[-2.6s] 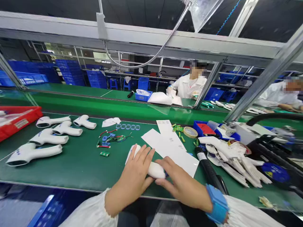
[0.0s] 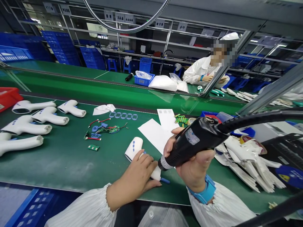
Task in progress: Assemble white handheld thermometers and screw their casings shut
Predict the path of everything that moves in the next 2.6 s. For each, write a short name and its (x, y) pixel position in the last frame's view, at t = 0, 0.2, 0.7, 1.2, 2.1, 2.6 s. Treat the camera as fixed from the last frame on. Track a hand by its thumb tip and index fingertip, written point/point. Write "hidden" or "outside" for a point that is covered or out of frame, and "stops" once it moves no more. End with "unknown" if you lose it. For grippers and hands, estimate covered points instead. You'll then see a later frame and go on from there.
white handheld thermometer: (141, 158) (141, 158) (140, 157) (127, 148) (133, 157) (134, 159)
black electric screwdriver: (193, 141) (193, 140) (248, 137) (227, 157) (210, 172) (210, 175)
blue plastic pry tool: (194, 150) (194, 150) (194, 150) (194, 150) (194, 150) (187, 147)
blue battery cover: (165, 180) (165, 180) (166, 178) (106, 122) (162, 168) (163, 175)
left hand: (162, 185)/(159, 164) (162, 186)/(158, 165) (160, 180)/(158, 162) (107, 121)/(119, 122) (157, 171)/(160, 165) (156, 178)/(159, 162)
right hand: (212, 153)/(175, 132) (211, 152)/(175, 135) outside/(225, 124) unknown

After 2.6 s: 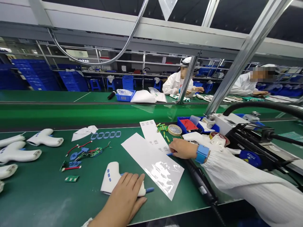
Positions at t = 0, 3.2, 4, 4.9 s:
white handheld thermometer: (118, 180) (121, 176) (119, 172) (121, 170)
blue plastic pry tool: (169, 154) (153, 117) (147, 179) hidden
blue battery cover: (150, 190) (147, 190) (147, 184) (146, 179)
left hand: (143, 195)/(145, 176) (145, 196)/(144, 176) (142, 189)/(143, 175) (142, 185)/(141, 175)
right hand: (173, 154)/(174, 153) (156, 118)/(156, 120) (147, 177)/(144, 182) (145, 174)/(144, 178)

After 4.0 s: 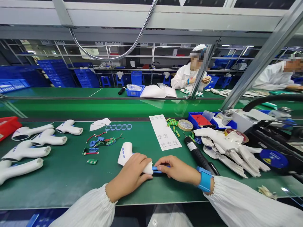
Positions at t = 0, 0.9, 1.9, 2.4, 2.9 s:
white handheld thermometer: (132, 160) (133, 158) (134, 145) (150, 130) (148, 130)
blue plastic pry tool: (158, 168) hidden (169, 158) (173, 156) (173, 156)
left hand: (153, 176)/(153, 164) (153, 173)/(151, 164) (144, 144)/(138, 139) (115, 140)/(121, 140) (112, 148)/(120, 151)
right hand: (157, 167)/(155, 171) (155, 163)/(154, 167) (172, 159)/(168, 156) (151, 132)/(150, 119) (151, 128)/(149, 117)

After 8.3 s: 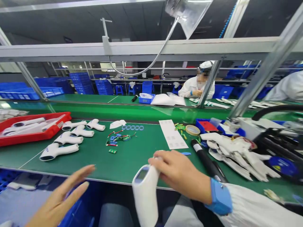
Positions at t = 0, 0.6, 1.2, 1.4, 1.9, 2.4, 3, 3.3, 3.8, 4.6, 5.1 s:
white handheld thermometer: (146, 190) (150, 188) (149, 196) (149, 199) (147, 181) (157, 142) (158, 140) (160, 140) (172, 133) (146, 158) (145, 160)
blue battery cover: hidden (165, 168) (162, 171) (163, 182) (172, 159) (172, 159) (172, 159) (172, 159) (172, 159) (174, 160) (167, 157)
left hand: (85, 181)/(90, 168) (160, 185)/(155, 176) (156, 203)/(154, 187) (156, 205)/(155, 191) (142, 163)/(145, 162) (136, 166)/(140, 165) (140, 155)/(139, 153) (146, 153)/(144, 147) (168, 196)/(169, 209) (153, 158)/(148, 147) (152, 162)/(150, 155)
right hand: (159, 168)/(151, 163) (171, 170)/(165, 167) (165, 169)/(161, 167) (163, 178)/(159, 172) (158, 203)/(153, 179) (162, 141)/(159, 131) (162, 138)/(160, 128) (164, 138)/(161, 129) (180, 133)/(179, 123) (175, 162)/(171, 160) (163, 158)/(163, 158)

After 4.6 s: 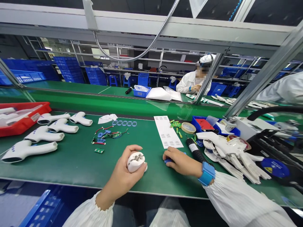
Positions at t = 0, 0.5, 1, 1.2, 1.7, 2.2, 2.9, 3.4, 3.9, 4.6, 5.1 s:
white handheld thermometer: (136, 163) (136, 164) (144, 168) (144, 167) (154, 156) (157, 158) (149, 166) (147, 166) stops
black electric screwdriver: (196, 152) (196, 152) (196, 152) (196, 152) (196, 152) (196, 152) (214, 168) (217, 134) (190, 135) (178, 136) (229, 175)
blue battery cover: (168, 161) (161, 161) (152, 165) (152, 165) (176, 148) (177, 156) (167, 173) stops
left hand: (145, 163)/(139, 149) (143, 167)/(142, 157) (149, 172)/(149, 168) (150, 172)/(151, 165) (153, 169)/(150, 156) (147, 161)/(150, 153) (142, 172)/(146, 160) (159, 179)/(160, 167) (159, 179)/(160, 167) (160, 177)/(160, 167) (165, 183)/(164, 167)
right hand: (169, 162)/(165, 161) (157, 162)/(157, 161) (151, 163)/(151, 160) (150, 166)/(147, 159) (165, 153)/(162, 140) (164, 165)/(160, 152) (211, 162)/(200, 158) (254, 135)/(197, 126) (206, 136)/(179, 131) (188, 138)/(166, 137) (211, 170)/(208, 164)

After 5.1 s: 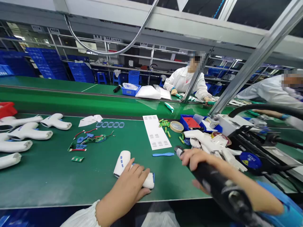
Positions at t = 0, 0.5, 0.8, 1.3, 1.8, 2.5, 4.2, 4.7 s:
white handheld thermometer: (132, 170) (120, 176) (117, 189) (120, 191) (129, 194) (129, 195) (94, 110) (94, 110)
black electric screwdriver: (213, 182) (194, 177) (194, 177) (194, 177) (194, 177) (194, 177) hidden hidden
blue battery cover: (153, 178) (119, 144) (114, 159) (111, 154) (125, 155) (118, 154) hidden hidden
pair of green batteries: hidden hidden hidden (162, 125) (132, 150) (123, 166) hidden hidden
left hand: (151, 189)/(150, 171) (125, 152)/(124, 146) (118, 164)/(121, 162) (116, 155)/(122, 160) (127, 155)/(131, 160) (116, 155)/(133, 167) outside/(5, 222) outside
right hand: (196, 176)/(193, 170) (182, 145)/(175, 141) (164, 129)/(166, 127) (158, 126)/(159, 127) (127, 155)/(124, 152) (132, 149)/(123, 157) (115, 113)/(110, 116) unknown

